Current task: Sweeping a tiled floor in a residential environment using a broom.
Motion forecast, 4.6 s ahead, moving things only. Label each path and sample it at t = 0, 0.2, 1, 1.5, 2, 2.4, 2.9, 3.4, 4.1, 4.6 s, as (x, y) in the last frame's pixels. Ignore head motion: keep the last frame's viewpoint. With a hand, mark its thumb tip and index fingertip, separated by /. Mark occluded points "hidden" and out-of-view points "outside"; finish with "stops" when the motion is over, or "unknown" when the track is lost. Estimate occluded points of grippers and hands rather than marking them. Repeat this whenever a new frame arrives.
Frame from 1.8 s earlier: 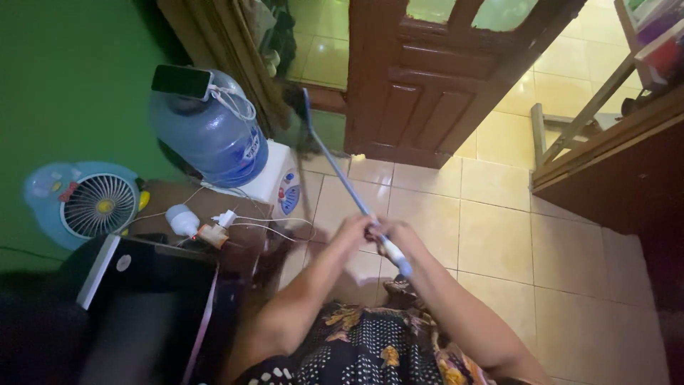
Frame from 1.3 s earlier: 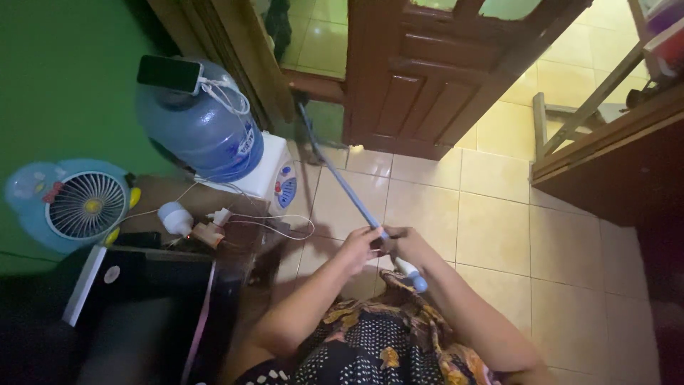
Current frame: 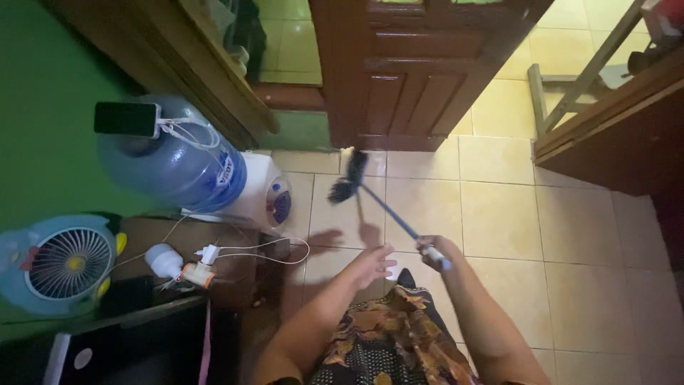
blue-handled broom with black bristles: (387, 210) (409, 214) (457, 212) (392, 201) (468, 201) (416, 227) (462, 232) (451, 237) (551, 194) (474, 209)
left hand: (387, 245)/(390, 247) (391, 248)/(394, 250) (445, 238)/(443, 242) (421, 224)/(419, 228) (457, 237)/(450, 237) (451, 258)/(452, 258) (464, 286)/(458, 280) (478, 271)/(479, 269) (557, 227)/(548, 229) (532, 239)/(521, 236)
right hand: (420, 240)/(418, 238) (430, 254)/(430, 254) (487, 244)/(487, 244) (432, 220)/(428, 222) (506, 228)/(506, 231) (451, 252)/(445, 255) (500, 252)/(503, 256) (489, 266)/(485, 269) (579, 219)/(577, 218) (507, 219)/(504, 220)

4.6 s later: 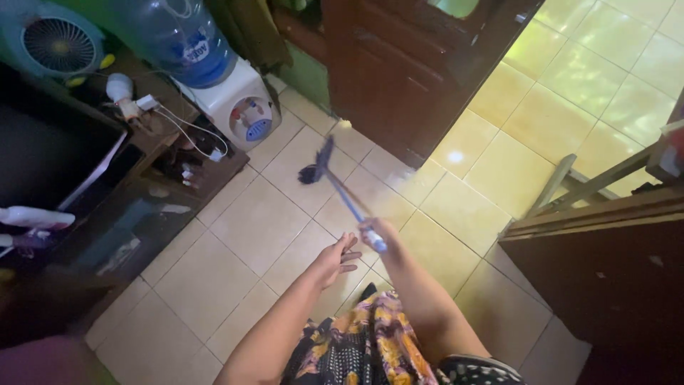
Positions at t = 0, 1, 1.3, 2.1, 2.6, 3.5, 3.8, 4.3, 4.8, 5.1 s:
blue-handled broom with black bristles: (343, 196) (335, 238) (384, 237) (323, 327) (459, 242) (539, 234) (498, 256) (462, 273) (515, 251) (535, 281)
left hand: (345, 235)/(354, 236) (342, 256)/(355, 268) (344, 263)/(355, 265) (343, 324)/(354, 326) (431, 296)/(434, 297) (466, 280)/(467, 284) (468, 284)/(467, 288) (462, 290)/(467, 290) (480, 280)/(485, 280) (508, 279)/(512, 281)
right hand: (364, 222)/(362, 222) (344, 260)/(344, 260) (411, 264)/(406, 263) (356, 336)/(349, 331) (468, 263)/(467, 263) (551, 259)/(549, 261) (510, 294)/(508, 295) (500, 286)/(498, 295) (534, 289)/(532, 291) (583, 310)/(578, 315)

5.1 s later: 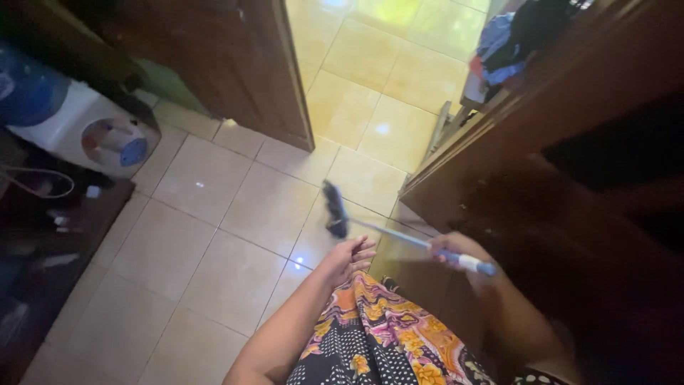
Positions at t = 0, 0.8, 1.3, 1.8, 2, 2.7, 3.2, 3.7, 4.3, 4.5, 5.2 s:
blue-handled broom with black bristles: (391, 232) (387, 179) (371, 180) (400, 158) (405, 122) (418, 91) (370, 112) (400, 123) (383, 102) (377, 123) (397, 118)
left hand: (360, 238)/(369, 238) (368, 210)/(375, 216) (352, 184)/(358, 194) (377, 165)/(382, 178) (385, 148)/(390, 163) (401, 130)/(405, 144) (368, 122)/(371, 127) (392, 140)/(392, 150) (387, 120)/(382, 132) (365, 130)/(370, 137) (385, 131)/(379, 140)
right hand: (432, 246)/(430, 251) (380, 201)/(380, 202) (356, 197)/(355, 199) (386, 189)/(384, 182) (401, 150)/(401, 150) (424, 126)/(422, 120) (358, 130)/(357, 133) (381, 154)/(379, 149) (374, 143)/(373, 138) (353, 144)/(350, 145) (379, 148)/(379, 153)

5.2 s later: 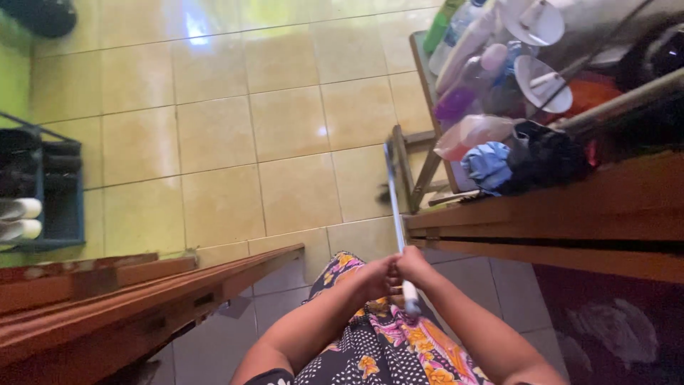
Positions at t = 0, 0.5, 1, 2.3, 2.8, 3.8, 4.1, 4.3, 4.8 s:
blue-handled broom with black bristles: (398, 222) (397, 215) (344, 225) (393, 203) (387, 170) (327, 128) (287, 115) (264, 155) (275, 95)
left hand: (402, 253)/(403, 268) (404, 253)/(414, 260) (362, 238)/(365, 251) (361, 232)/(370, 237) (383, 196)/(389, 200) (332, 151)/(339, 157) (307, 141)/(325, 147) (296, 150)/(309, 145) (288, 129)/(296, 128)
right hand: (396, 258)/(398, 260) (425, 274)/(414, 255) (353, 250)/(352, 255) (395, 242)/(398, 241) (410, 208)/(403, 197) (345, 153)/(346, 154) (323, 147)/(314, 143) (307, 142)/(301, 148) (305, 80)/(307, 83)

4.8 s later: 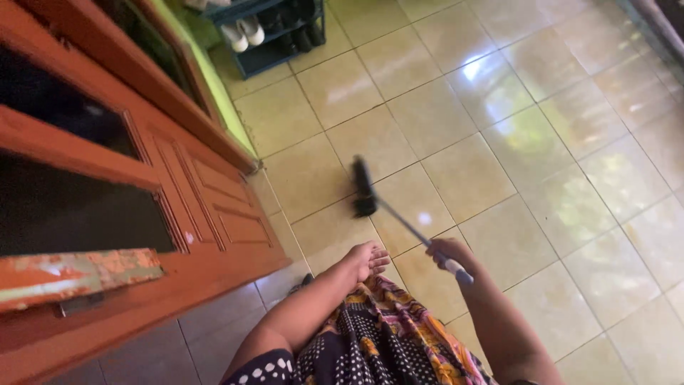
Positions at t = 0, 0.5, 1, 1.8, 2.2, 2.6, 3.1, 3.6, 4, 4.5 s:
blue-handled broom with black bristles: (403, 221) (335, 231) (467, 208) (387, 214) (379, 195) (326, 203) (388, 155) (327, 165) (373, 118) (344, 136)
left hand: (376, 242)/(381, 247) (379, 235)/(390, 240) (398, 225)/(405, 234) (361, 224)/(372, 233) (357, 225)/(364, 230) (339, 210)/(348, 216) (350, 195)/(356, 201) (334, 173)/(347, 182) (339, 155)/(347, 162) (346, 147)/(350, 155)
right hand: (428, 247)/(426, 249) (383, 248)/(383, 250) (476, 239)/(475, 233) (426, 226)/(421, 226) (391, 228)/(392, 225) (361, 210)/(359, 211) (383, 191)/(385, 193) (365, 170)/(363, 177) (379, 147)/(380, 148) (383, 138)/(380, 145)

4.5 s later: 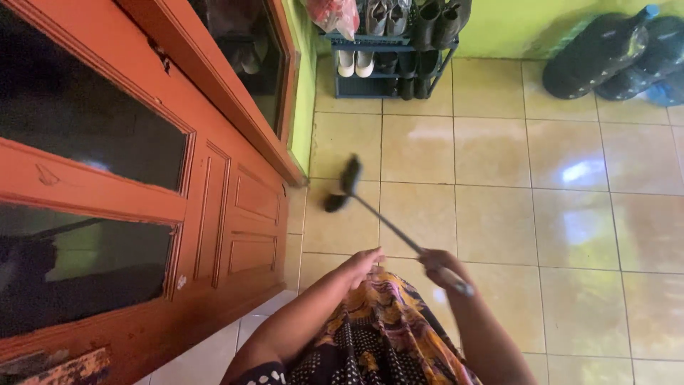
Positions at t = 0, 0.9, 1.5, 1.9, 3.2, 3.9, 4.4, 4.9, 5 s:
blue-handled broom with black bristles: (389, 226) (373, 193) (345, 137) (331, 64) (309, 3) (331, 48) (334, 30) (319, 82) (317, 92)
left hand: (381, 249)/(383, 253) (371, 206)/(376, 213) (355, 154)/(362, 164) (323, 90)/(332, 101) (332, 34)/(332, 26) (357, 70)/(360, 54) (322, 58)/(318, 38) (342, 93)/(352, 95) (329, 113)/(338, 117)
right hand: (426, 250)/(419, 254) (404, 214)/(401, 218) (366, 173)/(365, 164) (342, 81)/(341, 85) (315, 13)/(318, 10) (355, 38)/(352, 39) (346, 40)/(345, 42) (331, 101)/(332, 93) (316, 105)/(315, 95)

